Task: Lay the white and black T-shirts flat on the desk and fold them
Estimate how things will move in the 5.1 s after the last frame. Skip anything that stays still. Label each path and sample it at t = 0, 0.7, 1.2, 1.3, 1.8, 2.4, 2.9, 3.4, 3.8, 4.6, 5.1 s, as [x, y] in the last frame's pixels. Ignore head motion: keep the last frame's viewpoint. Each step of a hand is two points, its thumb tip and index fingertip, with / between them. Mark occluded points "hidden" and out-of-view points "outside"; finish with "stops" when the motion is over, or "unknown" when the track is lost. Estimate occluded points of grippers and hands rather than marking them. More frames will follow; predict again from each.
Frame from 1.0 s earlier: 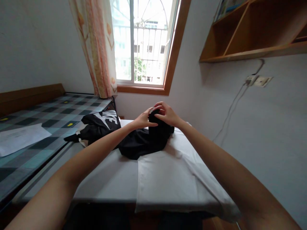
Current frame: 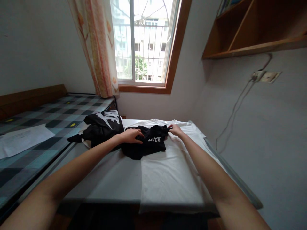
black T-shirt with LIFE print: [146, 141] [151, 134] [153, 112] [152, 125] [154, 145] [155, 139] [163, 118] [189, 121] [185, 123] [179, 121] [182, 132]
left hand: [143, 137]/[144, 134] [140, 146]/[141, 138] [98, 97]/[95, 104] [103, 108]/[100, 112] [134, 133]/[135, 130] [137, 145]/[137, 137] [137, 110]/[143, 116] [137, 134]/[135, 133] [153, 126]/[154, 121] [153, 111]/[153, 111] [156, 133]/[157, 130]
right hand: [167, 130]/[168, 128] [165, 105]/[166, 96] unknown

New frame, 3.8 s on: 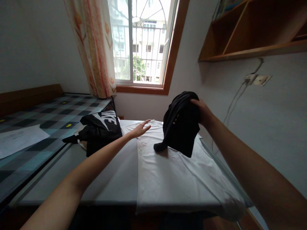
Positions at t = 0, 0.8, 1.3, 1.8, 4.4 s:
black T-shirt with LIFE print: [181, 124] [175, 122] [178, 133] [177, 126] [189, 165]
left hand: [150, 126]/[151, 121] [150, 112]/[150, 112] [152, 134]/[154, 130] [158, 126]/[158, 119] [141, 108]/[142, 107]
right hand: [188, 99]/[185, 99] [194, 111]/[196, 110] [192, 121]/[191, 121] [191, 117]/[191, 118] [209, 104]/[209, 102]

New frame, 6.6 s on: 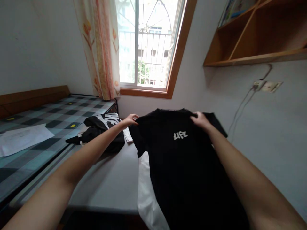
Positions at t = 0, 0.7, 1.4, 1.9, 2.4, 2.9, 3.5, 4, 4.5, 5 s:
black T-shirt with LIFE print: [185, 169] [173, 169] [173, 164] [171, 164] [172, 163] [175, 164] [180, 174] [183, 174] [181, 183] [184, 180]
white T-shirt: [146, 188] [146, 188] [146, 188] [146, 188] [146, 188] [146, 188] [146, 188] [146, 188] [145, 202] [146, 195]
left hand: [139, 125]/[140, 119] [150, 128]/[147, 130] [154, 128]/[156, 127] [156, 125]/[155, 125] [154, 133]/[154, 131] [150, 143]/[151, 139] [145, 162]/[147, 157] [150, 211]/[151, 195] [153, 218]/[160, 215] outside/[146, 227]
right hand: [190, 117]/[193, 116] [181, 131]/[181, 132] [178, 134]/[179, 136] [175, 126]/[176, 126] [174, 127]/[175, 124] [159, 139]/[162, 140] [152, 170]/[161, 169] [152, 184]/[162, 184] [159, 180]/[161, 182] [157, 212]/[163, 204]

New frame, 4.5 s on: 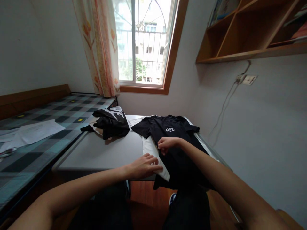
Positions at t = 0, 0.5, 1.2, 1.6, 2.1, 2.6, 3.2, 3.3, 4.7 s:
black T-shirt with LIFE print: [175, 150] [177, 148] [177, 150] [180, 158] [173, 150] [172, 147] [170, 148] [170, 148] [164, 142]
white T-shirt: [151, 152] [150, 154] [150, 153] [151, 158] [142, 154] stops
left hand: [156, 171]/[161, 170] [149, 178]/[151, 176] [148, 177]/[149, 177] [146, 197]/[153, 197] [149, 151]/[149, 152] [152, 136]/[153, 132] [143, 123]/[140, 123] [143, 123]/[140, 123] [136, 119]/[135, 120]
right hand: [159, 150]/[161, 151] [159, 168]/[163, 164] [165, 168]/[160, 168] [164, 150]/[160, 148] [170, 137]/[169, 136] [172, 134]/[173, 133] [169, 129]/[172, 131] [169, 129]/[171, 130] [157, 116]/[156, 114]

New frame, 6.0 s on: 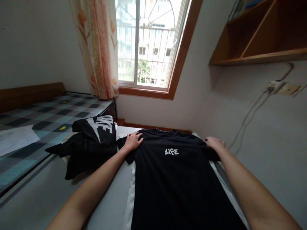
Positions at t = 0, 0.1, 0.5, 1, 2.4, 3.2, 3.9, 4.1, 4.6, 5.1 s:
black T-shirt with LIFE print: [172, 176] [172, 176] [171, 177] [171, 177] [165, 170] [166, 171] [161, 161] [161, 158] [162, 159] [162, 155]
white T-shirt: [132, 184] [132, 184] [132, 184] [132, 184] [132, 184] [127, 192] [124, 175] [124, 173] [124, 176] [125, 164]
left hand: [143, 138]/[143, 135] [143, 138]/[143, 134] [143, 138]/[142, 135] [143, 138]/[143, 134] [155, 146]/[151, 137] [154, 169]/[153, 155] [147, 147]/[147, 139] [148, 144]/[148, 137] [144, 150]/[145, 144] [140, 178]/[147, 167]

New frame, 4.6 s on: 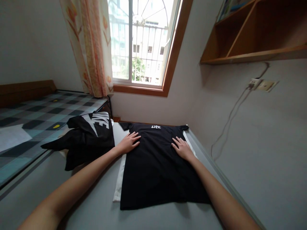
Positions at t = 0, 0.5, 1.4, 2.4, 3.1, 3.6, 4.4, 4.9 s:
black T-shirt with LIFE print: [157, 150] [157, 146] [156, 145] [156, 144] [157, 145] [158, 144] [156, 139] [154, 142]
white T-shirt: [122, 168] [122, 157] [125, 140] [156, 162] stops
left hand: [140, 143]/[141, 137] [137, 167]/[144, 157] [130, 183]/[140, 163] [132, 158]/[131, 161] [129, 150]/[130, 154] [129, 160]/[129, 156] [126, 148]/[129, 147] [129, 156]/[131, 157]
right hand: [172, 144]/[172, 139] [174, 154]/[174, 146] [178, 152]/[180, 147] [182, 149]/[187, 153] [185, 156]/[183, 155] [194, 140]/[187, 139] [188, 141]/[187, 138] [176, 152]/[173, 151]

